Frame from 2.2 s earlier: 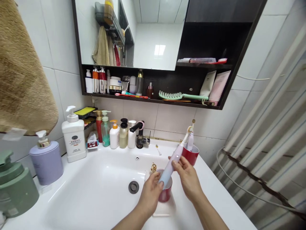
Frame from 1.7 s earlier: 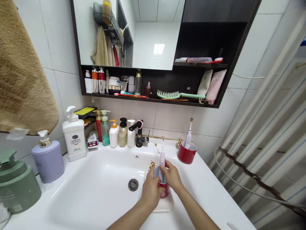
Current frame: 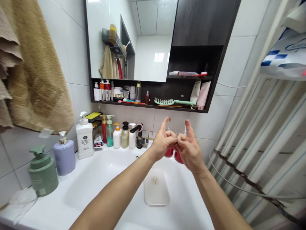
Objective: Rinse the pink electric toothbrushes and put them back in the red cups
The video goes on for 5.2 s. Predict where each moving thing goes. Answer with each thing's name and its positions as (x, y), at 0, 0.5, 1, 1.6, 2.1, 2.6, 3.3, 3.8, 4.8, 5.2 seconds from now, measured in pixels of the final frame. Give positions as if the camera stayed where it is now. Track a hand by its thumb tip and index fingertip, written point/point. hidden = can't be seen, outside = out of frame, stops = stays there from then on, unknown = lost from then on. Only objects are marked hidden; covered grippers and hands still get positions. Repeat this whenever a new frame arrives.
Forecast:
pink Hello Kitty electric toothbrush: (182, 139) (182, 139) (173, 150) (160, 164) (148, 167) (152, 183) (155, 184) (150, 179) stops
red cup with gold handle: (178, 157) hidden hidden (163, 179) (160, 178) stops
white toothbrush head: (155, 149) (155, 149) (155, 149) (155, 149) (155, 149) (155, 149) (155, 149) (155, 149) (159, 161) (116, 174)
white toothbrush head: (186, 126) (186, 126) (172, 136) (155, 148) (141, 132) (161, 151) (168, 152) (154, 147) (152, 150) (152, 150)
left hand: (178, 140)/(167, 120) (157, 130)/(166, 148) (163, 185)/(161, 191) (162, 161)/(161, 157) (148, 148)/(149, 148) (154, 167)/(161, 178) (154, 169)/(162, 183) (148, 164)/(156, 175) (150, 165)/(158, 179) unknown
right hand: (179, 141)/(185, 122) (178, 137)/(175, 152) unknown

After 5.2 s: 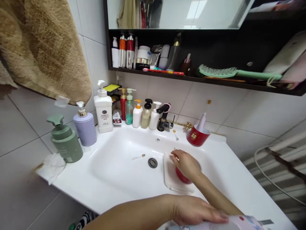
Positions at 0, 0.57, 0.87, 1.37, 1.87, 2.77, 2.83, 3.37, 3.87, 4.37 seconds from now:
pink Hello Kitty electric toothbrush: (192, 182) (196, 184) (198, 186) (188, 184) (195, 191) (194, 187) (194, 187) (191, 185) (190, 186) (199, 185)
white toothbrush head: (139, 157) (131, 156) (176, 152) (219, 161) (229, 157) (220, 147) (219, 146) (215, 144) (215, 145) (225, 140)
right hand: (173, 155)/(170, 155) (138, 158)/(136, 159) (182, 149)/(180, 148) (218, 152)/(219, 149) (229, 149)/(223, 142) (210, 152)/(204, 157) (209, 152)/(203, 157) (204, 151)/(198, 157) (204, 151)/(199, 157) (213, 151)/(205, 152)

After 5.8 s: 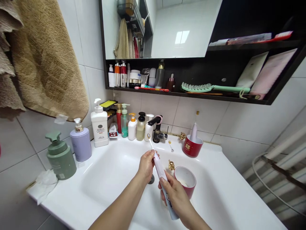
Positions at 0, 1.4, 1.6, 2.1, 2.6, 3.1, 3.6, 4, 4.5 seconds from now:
pink Hello Kitty electric toothbrush: (165, 185) (166, 187) (166, 187) (165, 186) (165, 187) (165, 187) (189, 158) (187, 171) (226, 150)
red cup with gold handle: (185, 181) (185, 181) (185, 181) (185, 181) (185, 181) (185, 181) (185, 181) (190, 191) (228, 171)
white toothbrush head: (150, 141) (155, 140) (156, 139) (156, 139) (157, 139) (157, 139) (210, 125) (194, 146) (237, 128)
left hand: (155, 151)/(157, 153) (159, 152)/(160, 153) (159, 151)/(160, 153) (159, 151)/(160, 153) (159, 152)/(160, 153) (159, 152)/(160, 154) (174, 175)/(173, 167) (184, 192)/(187, 188) (226, 169)/(225, 166)
right hand: (162, 177)/(158, 176) (164, 176)/(160, 181) (164, 176)/(160, 182) (164, 175)/(159, 180) (163, 175)/(159, 179) (164, 175)/(158, 176) (189, 156)/(188, 152) (190, 171)/(186, 168) (226, 151)/(221, 154)

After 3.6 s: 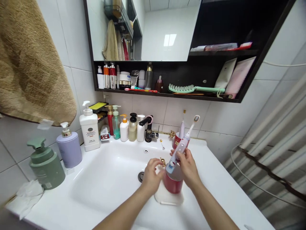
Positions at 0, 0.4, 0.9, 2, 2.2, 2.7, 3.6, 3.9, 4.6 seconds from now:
pink and blue electric toothbrush: (182, 130) (182, 130) (182, 130) (185, 135) (182, 147) (176, 162) (160, 177) (159, 177) (158, 184)
pink Hello Kitty electric toothbrush: (177, 154) (176, 166) (208, 144) (207, 131) (205, 135) stops
red cup with gold handle: (177, 141) (177, 141) (177, 141) (186, 148) (182, 165) (181, 185) (178, 176) stops
red cup with gold handle: (174, 180) (177, 183) (209, 162) (200, 149) stops
white toothbrush head: (184, 114) (184, 114) (184, 114) (189, 118) (185, 130) (180, 136) (146, 142) (145, 143) (144, 145)
white toothbrush head: (194, 123) (182, 143) (216, 124) (213, 119) stops
left hand: (165, 171)/(164, 164) (174, 186)/(177, 182) (209, 161)/(208, 159) (185, 149)/(186, 148) (181, 169)/(184, 168) (179, 187)/(183, 180) (151, 149)/(153, 153) (150, 150)/(152, 154) (149, 151)/(150, 154)
right hand: (177, 152)/(176, 148) (178, 166)/(176, 163) (209, 145)/(205, 148) (202, 135)/(202, 131) (182, 147)/(181, 147) (177, 154)/(176, 151) (158, 176)/(156, 180) (157, 176)/(157, 183) (157, 177)/(156, 186)

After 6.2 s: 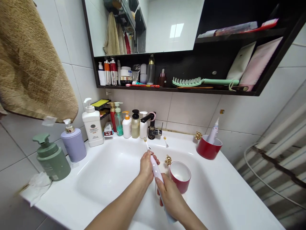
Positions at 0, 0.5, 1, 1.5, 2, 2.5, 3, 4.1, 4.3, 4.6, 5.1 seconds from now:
pink and blue electric toothbrush: (159, 181) (160, 183) (179, 174) (195, 165) (193, 165) (159, 179) (157, 182) (159, 182) (159, 182) (159, 182) (182, 169)
white toothbrush head: (146, 143) (147, 144) (165, 132) (174, 141) stops
white toothbrush head: (165, 141) (165, 141) (165, 141) (165, 141) (168, 140) (146, 143) (147, 142) (151, 141) (152, 141) (153, 140) (190, 127)
left hand: (151, 150)/(152, 154) (151, 151)/(153, 154) (165, 136)/(167, 143) (177, 141)/(176, 144) (171, 140)/(169, 140) (149, 144)/(148, 148) (150, 144)/(149, 149) (155, 148)/(154, 151) (156, 148)/(155, 151) (157, 147)/(158, 151) (166, 157)/(168, 156)
right hand: (158, 177)/(157, 186) (157, 178)/(157, 187) (176, 167)/(175, 175) (192, 157)/(188, 163) (190, 157)/(188, 165) (159, 178)/(157, 184) (157, 179)/(156, 186) (158, 176)/(157, 184) (158, 177)/(156, 181) (159, 176)/(156, 183) (186, 160)/(178, 158)

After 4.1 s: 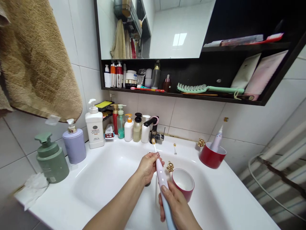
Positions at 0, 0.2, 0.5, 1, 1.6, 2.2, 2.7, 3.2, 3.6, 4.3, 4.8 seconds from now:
pink and blue electric toothbrush: (164, 190) (163, 190) (163, 190) (189, 177) (186, 172) (197, 136) stops
pink Hello Kitty electric toothbrush: (217, 141) (217, 141) (217, 141) (217, 141) (217, 141) (217, 141) (217, 141) (217, 141) (217, 141) (217, 141) (198, 163)
red cup with gold handle: (183, 184) (183, 184) (183, 184) (183, 184) (184, 191) (193, 153) (193, 149) (191, 152) stops
red cup with gold handle: (212, 155) (212, 155) (212, 155) (212, 155) (212, 155) (212, 155) (212, 155) (212, 155) (212, 155) (211, 157) (198, 184)
white toothbrush head: (225, 122) (225, 122) (225, 122) (225, 122) (225, 122) (225, 122) (225, 122) (225, 122) (225, 122) (225, 122) (200, 137)
white toothbrush head: (154, 146) (155, 145) (157, 144) (196, 133) (187, 143) (201, 119) (198, 117) (201, 117) stops
left hand: (159, 153)/(158, 156) (160, 153)/(159, 156) (161, 152)/(161, 156) (170, 163)/(172, 162) (181, 194)/(186, 191) (193, 151)/(194, 148) (191, 149)/(193, 141) (214, 135)/(190, 107) (181, 124)/(200, 152) (179, 178)/(180, 193) (174, 184)/(173, 182)
right hand: (163, 183)/(161, 192) (162, 184)/(159, 189) (163, 183)/(159, 190) (192, 168)/(183, 165) (185, 172)/(181, 169) (193, 138)/(192, 139) (194, 135)/(194, 134) (211, 136)/(226, 111) (237, 139)/(217, 154) (214, 153)/(216, 153) (202, 186)/(204, 188)

